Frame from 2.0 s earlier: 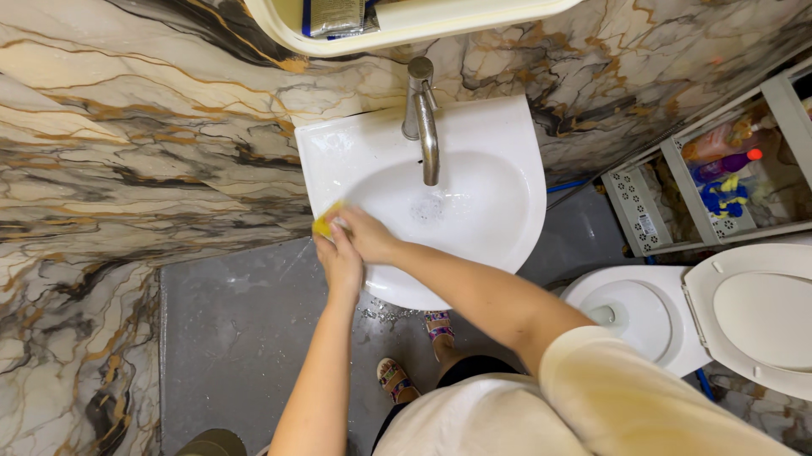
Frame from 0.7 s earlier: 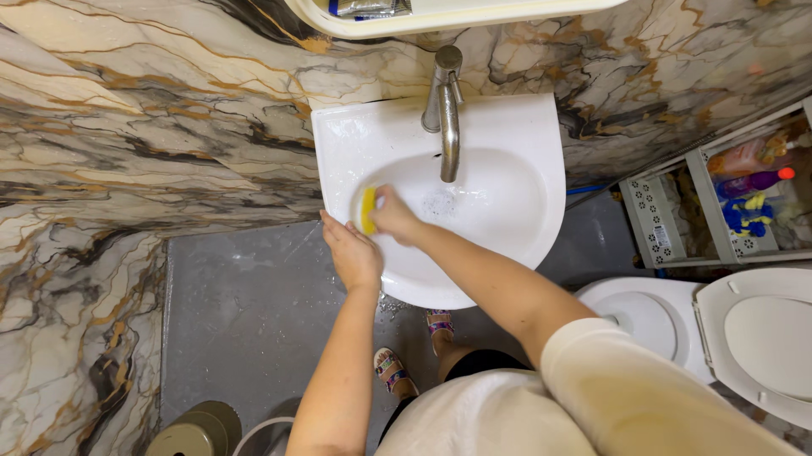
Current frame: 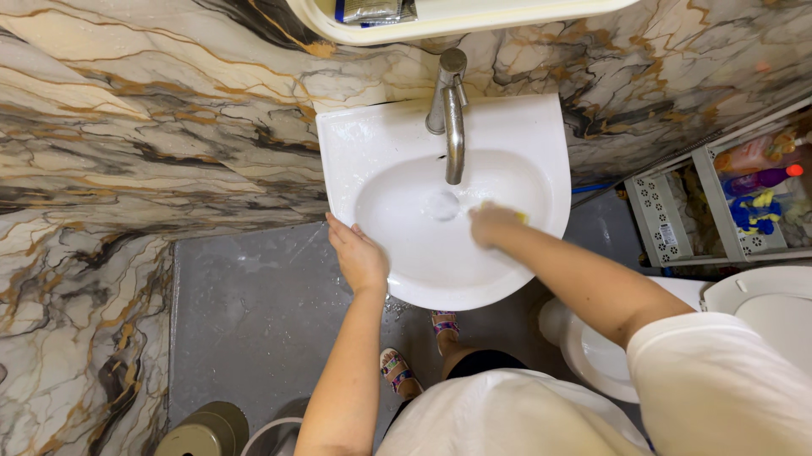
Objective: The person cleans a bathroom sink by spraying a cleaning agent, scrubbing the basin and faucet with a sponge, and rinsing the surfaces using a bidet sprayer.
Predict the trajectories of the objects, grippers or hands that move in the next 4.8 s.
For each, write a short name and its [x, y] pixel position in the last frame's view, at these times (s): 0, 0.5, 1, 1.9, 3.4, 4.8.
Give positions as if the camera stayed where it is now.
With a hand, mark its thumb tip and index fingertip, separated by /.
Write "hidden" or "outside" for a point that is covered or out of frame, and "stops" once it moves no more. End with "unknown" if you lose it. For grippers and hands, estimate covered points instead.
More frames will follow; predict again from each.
yellow and green sponge: [510, 217] [472, 216] [487, 218] [371, 208] [445, 137] [506, 105]
right hand: [472, 227]/[469, 215] [458, 228]/[452, 209] [456, 231]/[446, 216] [378, 214]/[377, 201] [459, 128]/[455, 112] [503, 124]/[509, 103]

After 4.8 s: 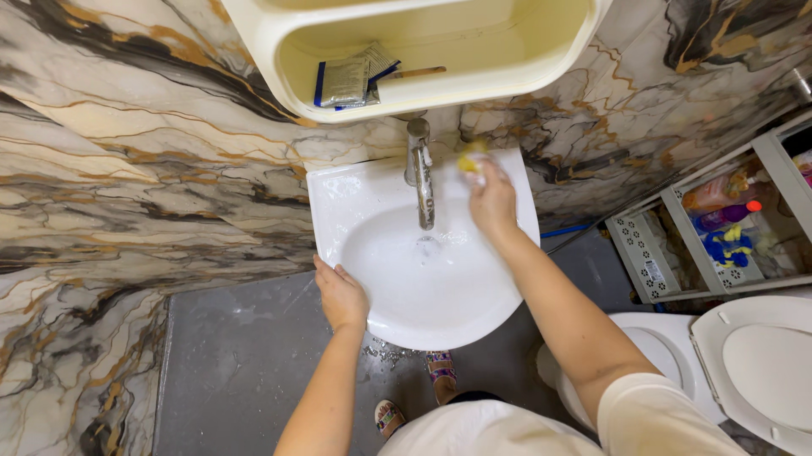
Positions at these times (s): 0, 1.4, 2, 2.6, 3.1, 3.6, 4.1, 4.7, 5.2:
yellow and green sponge: [472, 161] [401, 238] [502, 125] [449, 151] [391, 178] [327, 117] [386, 139] [333, 154] hidden
left hand: [338, 266]/[313, 257] [336, 269]/[315, 257] [329, 264]/[310, 253] [331, 265]/[311, 256] [340, 263]/[317, 251] [352, 274]/[318, 253] [352, 270]/[317, 249] [354, 270]/[318, 249] [363, 288]/[342, 281]
right hand: [470, 176]/[475, 159] [408, 248]/[395, 245] [507, 142]/[494, 131] [468, 107]/[467, 104] [395, 210]/[396, 188] [336, 145]/[341, 116] [374, 158]/[394, 129] [341, 177]/[337, 156] [321, 242]/[324, 234]

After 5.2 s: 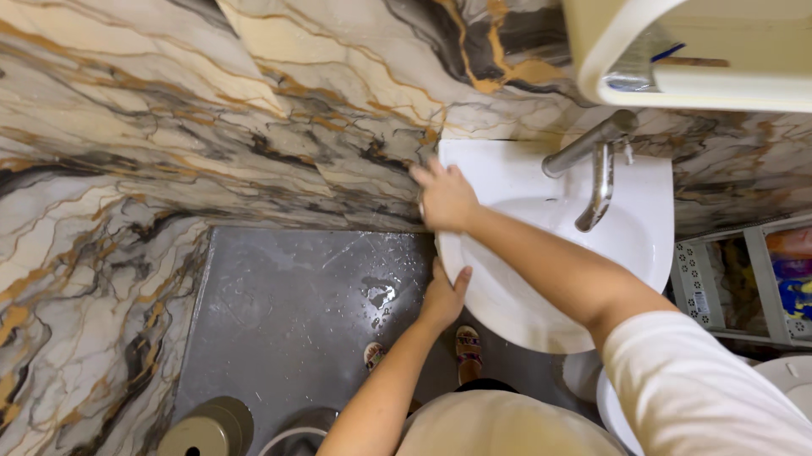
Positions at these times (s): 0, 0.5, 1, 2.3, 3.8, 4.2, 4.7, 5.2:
yellow and green sponge: hidden hidden hidden [527, 239] [627, 256] [583, 255] [530, 251] [481, 246]
left hand: [468, 268]/[435, 256] [427, 305]/[421, 300] [411, 287]/[409, 284] [453, 228]/[416, 194] [281, 192]/[271, 182] [508, 233]/[507, 209] [445, 220]/[443, 217] [447, 197]/[455, 202]
right hand: [430, 213]/[432, 204] [440, 206]/[436, 188] [497, 341]/[492, 320] [515, 257]/[516, 236] [663, 249]/[583, 222] [610, 247]/[535, 226] [543, 248]/[490, 203] [473, 281]/[468, 180]

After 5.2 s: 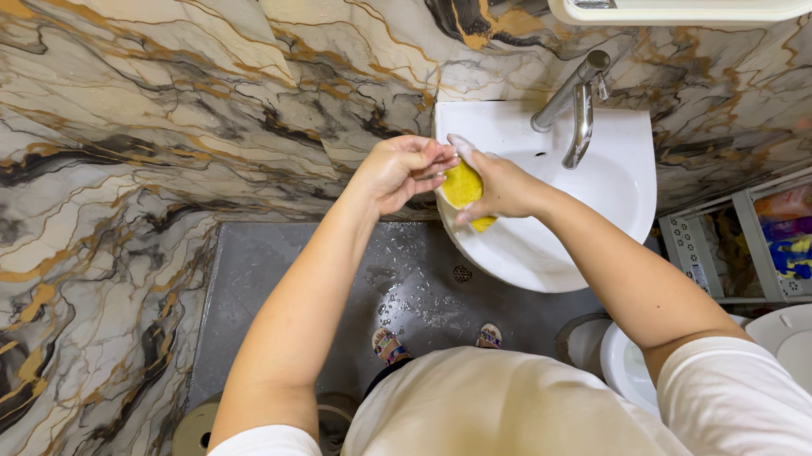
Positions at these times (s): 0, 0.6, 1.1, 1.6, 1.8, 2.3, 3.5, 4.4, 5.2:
yellow and green sponge: [466, 193] [484, 177] [470, 184] [487, 195] [493, 196] [509, 206] [534, 194] [556, 216] [454, 207]
left hand: [434, 146]/[441, 151] [284, 121]/[292, 112] [321, 213]/[284, 182] [301, 181]/[321, 190] [314, 242]/[288, 226] [366, 174]/[381, 173] [477, 223]/[432, 180] [449, 220]/[433, 178] [473, 213]/[436, 179]
right hand: [459, 224]/[453, 134] [487, 171]/[487, 137] [472, 179]/[462, 145] [488, 189]/[477, 156] [496, 191]/[484, 158] [510, 201]/[498, 168] [520, 211]/[539, 199] [549, 221]/[557, 226] [450, 228]/[457, 218]

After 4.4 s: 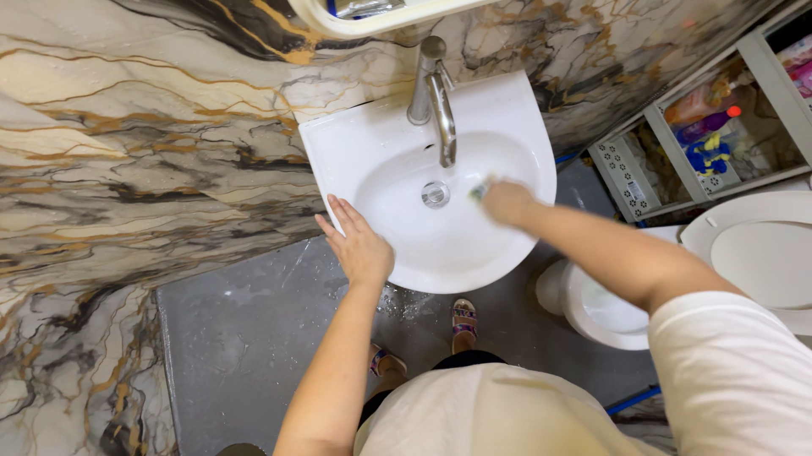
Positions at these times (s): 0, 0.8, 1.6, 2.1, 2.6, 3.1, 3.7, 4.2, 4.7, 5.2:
yellow and green sponge: [483, 191] [381, 215] [484, 202] [459, 238] [506, 93] hidden hidden [532, 239] [411, 278] [522, 233]
left hand: [370, 238]/[338, 200] [389, 224]/[339, 202] [390, 226]/[342, 200] [385, 226]/[334, 203] [369, 234]/[327, 244] [373, 243]/[332, 253] [380, 241]/[341, 241] [374, 237]/[327, 240] [382, 247]/[334, 243] [352, 248]/[373, 246]
right hand: [479, 200]/[489, 201] [383, 238]/[389, 223] [460, 215]/[459, 210] [473, 264]/[454, 250] [505, 128]/[505, 102] [514, 115]/[493, 125] [539, 116]/[507, 133] [504, 227]/[513, 220] [406, 245]/[404, 245] [492, 255]/[499, 234]

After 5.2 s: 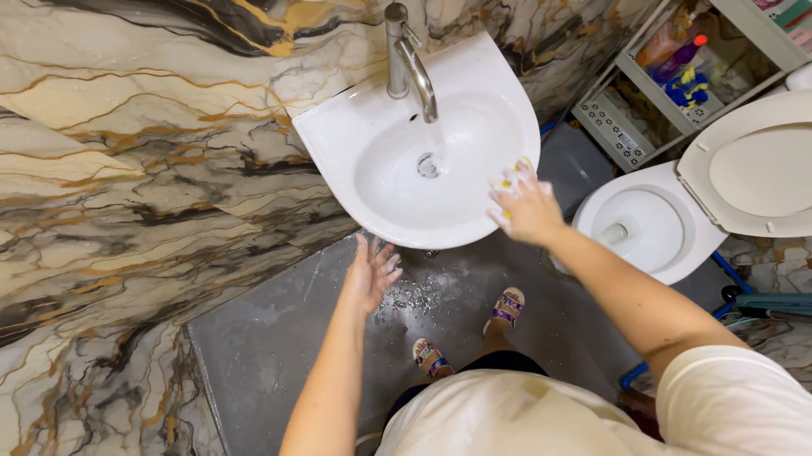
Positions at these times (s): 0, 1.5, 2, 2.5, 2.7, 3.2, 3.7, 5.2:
yellow and green sponge: [513, 187] [493, 176] stops
chrome and black bidet sprayer: hidden hidden hidden outside [607, 29] [491, 160] [487, 103] [602, 59]
left hand: [357, 236]/[378, 235] [457, 174]/[426, 180] [442, 174]/[426, 172] [487, 139]/[481, 140] [455, 142]/[466, 143] [420, 149]/[435, 156] [433, 151]/[432, 150] [610, 71]/[605, 87]
right hand: [489, 214]/[491, 193] [610, 10]/[601, 7] outside outside [601, 55]/[600, 51] [506, 172]/[506, 155] [495, 118]/[504, 97] [549, 34]/[564, 53]

